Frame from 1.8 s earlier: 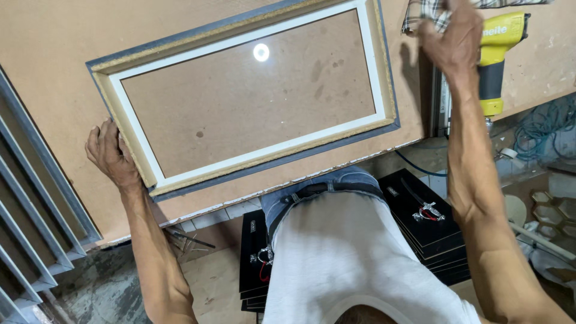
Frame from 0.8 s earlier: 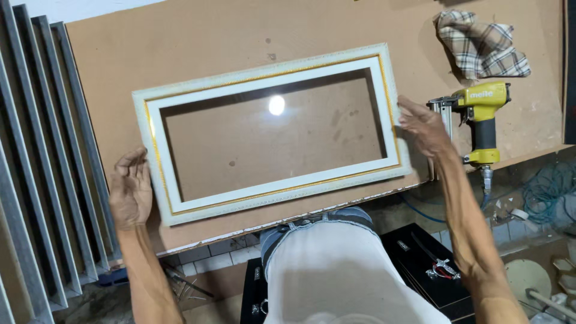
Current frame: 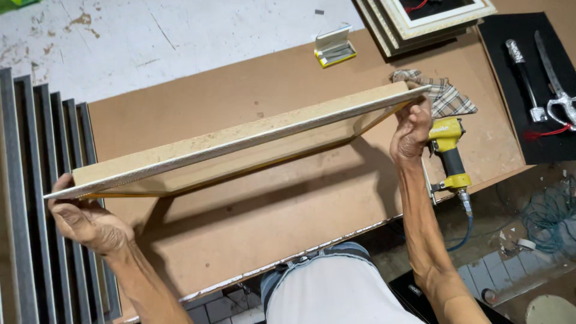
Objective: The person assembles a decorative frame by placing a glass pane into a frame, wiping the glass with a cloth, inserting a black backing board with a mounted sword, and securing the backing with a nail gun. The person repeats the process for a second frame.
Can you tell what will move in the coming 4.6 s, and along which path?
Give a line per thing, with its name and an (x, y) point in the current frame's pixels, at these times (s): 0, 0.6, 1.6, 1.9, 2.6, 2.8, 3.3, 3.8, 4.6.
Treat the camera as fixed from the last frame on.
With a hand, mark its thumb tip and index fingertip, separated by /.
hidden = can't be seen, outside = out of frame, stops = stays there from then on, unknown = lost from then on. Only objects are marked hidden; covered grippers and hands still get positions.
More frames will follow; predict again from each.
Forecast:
rectangular picture frame with glass pane: (248, 148) (277, 183) (287, 207) stops
black backing board with mounted sword: hidden hidden (460, 315) (460, 315) (460, 315) (455, 307) (479, 316) outside (323, 162)
left hand: (64, 209)/(74, 186) (143, 272)/(137, 256) (259, 130)/(248, 120) (337, 250)/(338, 241) (345, 287)/(344, 281) (334, 294)/(331, 288) (355, 295)/(354, 289) outside/(442, 322) (195, 143)/(202, 146)
right hand: (419, 108)/(414, 87) (435, 178)/(426, 171) (290, 236)/(285, 237) outside outside outside outside outside (451, 196)/(467, 175)

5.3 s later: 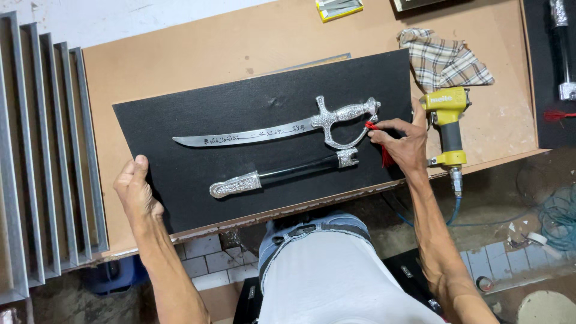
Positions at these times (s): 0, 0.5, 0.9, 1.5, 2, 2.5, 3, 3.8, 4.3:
black backing board with mounted sword: (275, 142) (271, 97) (250, 92) (263, 124) (264, 128) (264, 129) (258, 129) stops
left hand: (143, 157)/(150, 165) (108, 120)/(112, 116) (44, 135)/(66, 115) (147, 156)/(140, 146) (161, 163)/(154, 155) (163, 165)/(156, 157) (180, 194)/(159, 177) (190, 206)/(162, 185) (172, 112)/(155, 91)
right hand: (367, 134)/(376, 123) (432, 75)/(438, 67) (451, 51)/(446, 49) (380, 117)/(384, 100) (366, 125)/(366, 105) (364, 124)/(365, 103) (374, 162)/(376, 133) (369, 165)/(373, 143) (339, 88)/(350, 51)

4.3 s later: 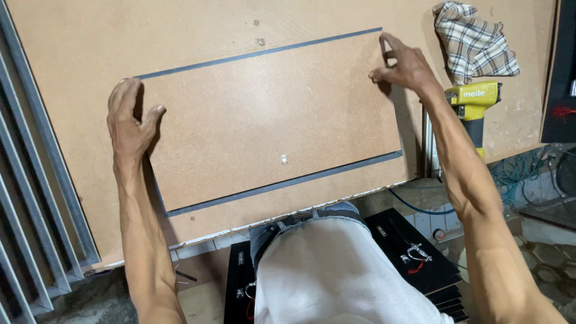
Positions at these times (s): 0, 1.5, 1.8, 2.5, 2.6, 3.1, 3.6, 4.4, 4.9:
black backing board with mounted sword: (270, 121) (244, 119) (269, 106) (260, 109) (258, 109) (261, 127) (258, 130) (249, 134) (249, 134)
left hand: (165, 103)/(140, 74) (209, 156)/(183, 140) unknown
right hand: (365, 76)/(381, 31) (382, 159)/(388, 137) (380, 159)/(387, 138) (380, 161)/(388, 139) (379, 159)/(388, 139) (417, 147)/(434, 129) (407, 146)/(409, 132) (385, 124)/(389, 110) (385, 123)/(389, 111)

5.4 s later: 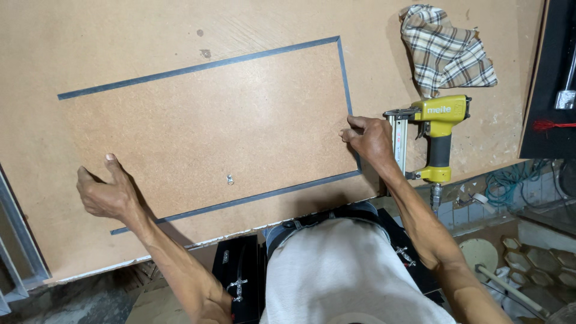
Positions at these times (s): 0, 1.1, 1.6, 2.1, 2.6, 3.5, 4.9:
yellow pneumatic nail gun: (436, 132) (436, 132) (437, 130) (431, 149) (406, 186) (408, 187) (413, 108)
left hand: (111, 161)/(82, 171) (344, 67)/(323, 39) (346, 84)/(342, 73) (350, 88)/(347, 74) (353, 86)/(351, 70) (354, 86)/(351, 72) (336, 72)/(350, 71)
right hand: (344, 131)/(351, 119) (345, 174)/(348, 166) (430, 149)/(438, 139) (431, 186)/(434, 164) (424, 209)/(410, 169) (429, 211)/(414, 172) (434, 124)/(431, 107)

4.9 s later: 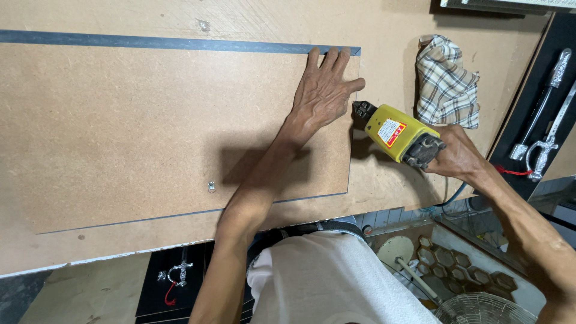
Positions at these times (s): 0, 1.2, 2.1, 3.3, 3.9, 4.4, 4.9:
yellow pneumatic nail gun: (402, 137) (392, 86) (384, 84) (224, 80) (140, 44) (126, 39) (48, 62)
left hand: (341, 84)/(354, 86) (83, 64)/(60, 41) (92, 68)/(66, 44) (103, 62)/(69, 40) (134, 53)/(110, 27) (131, 52)/(111, 28) (68, 128)/(20, 91)
right hand: (418, 157)/(419, 140) (385, 111)/(387, 96) (377, 117)/(378, 105) (243, 119)/(239, 93) (173, 86)/(174, 66) (165, 85)/(160, 60) (114, 114)/(99, 77)

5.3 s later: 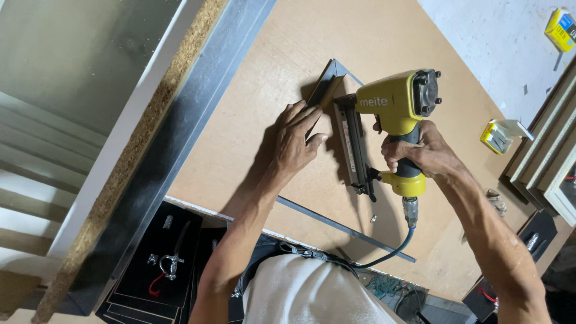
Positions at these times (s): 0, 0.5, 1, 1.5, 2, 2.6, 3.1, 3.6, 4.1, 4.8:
yellow pneumatic nail gun: (396, 124) (394, 122) (376, 165) (363, 169) (366, 193) (348, 234) (372, 258) (374, 274) (375, 276) (391, 288)
left hand: (324, 136)/(319, 109) (324, 134)/(321, 109) (305, 164)/(300, 138) (294, 170)/(291, 158) (290, 168)/(292, 150) (285, 192)/(303, 178) (289, 200)/(301, 182) (333, 225)/(343, 221) stops
right hand: (388, 154)/(379, 133) (391, 152)/(379, 128) (374, 198)/(362, 173) (363, 204)/(350, 179) (361, 224)/(354, 203) (337, 260)/(338, 252) (358, 284)/(360, 276) (360, 297)/(362, 290) (361, 299)/(362, 291) (377, 310)/(378, 298)

